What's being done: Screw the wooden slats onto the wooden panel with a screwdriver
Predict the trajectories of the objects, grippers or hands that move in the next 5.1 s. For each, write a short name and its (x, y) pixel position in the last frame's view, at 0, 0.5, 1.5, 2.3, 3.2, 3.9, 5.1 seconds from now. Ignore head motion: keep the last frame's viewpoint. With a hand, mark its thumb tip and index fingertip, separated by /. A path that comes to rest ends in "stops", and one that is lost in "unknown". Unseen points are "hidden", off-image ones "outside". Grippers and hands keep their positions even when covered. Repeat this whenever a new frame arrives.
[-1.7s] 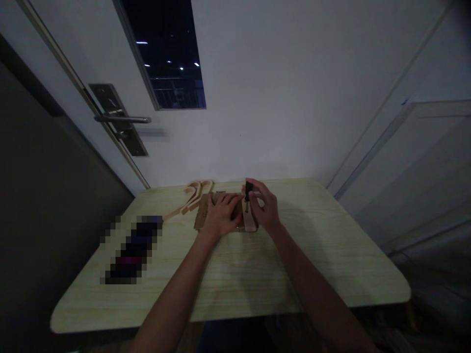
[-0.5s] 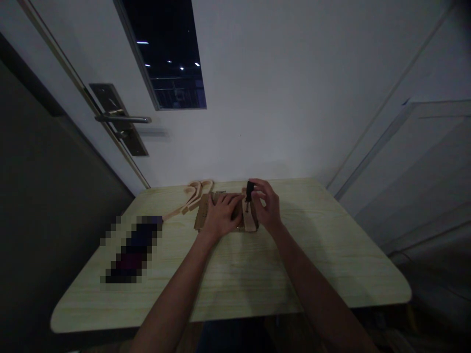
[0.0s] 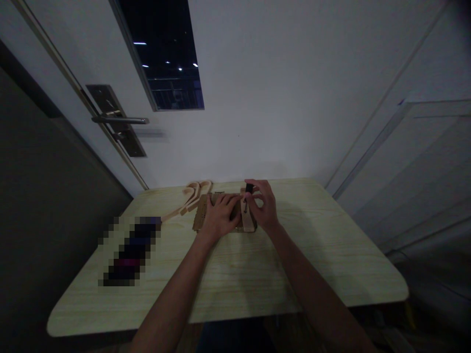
left hand: (239, 214)/(243, 198) (239, 214)/(242, 199) (239, 214)/(242, 198) (239, 213)/(242, 198) (241, 210)/(244, 196) (242, 221)/(242, 198) (236, 217)/(244, 209)

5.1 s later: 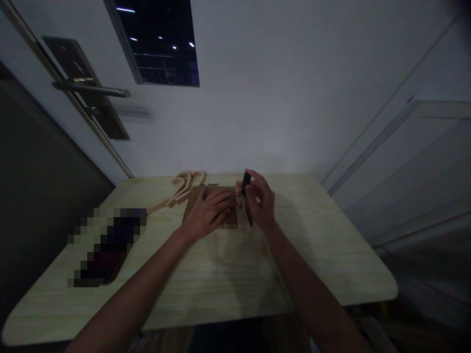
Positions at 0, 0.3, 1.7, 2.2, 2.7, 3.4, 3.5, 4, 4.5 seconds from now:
right hand: (246, 188)/(247, 172) (244, 187)/(246, 172) (246, 187)/(242, 175) (241, 189)/(245, 177) (241, 189)/(246, 177) (244, 188)/(246, 176) (246, 188)/(246, 175) (240, 188)/(242, 176) (240, 189)/(237, 176)

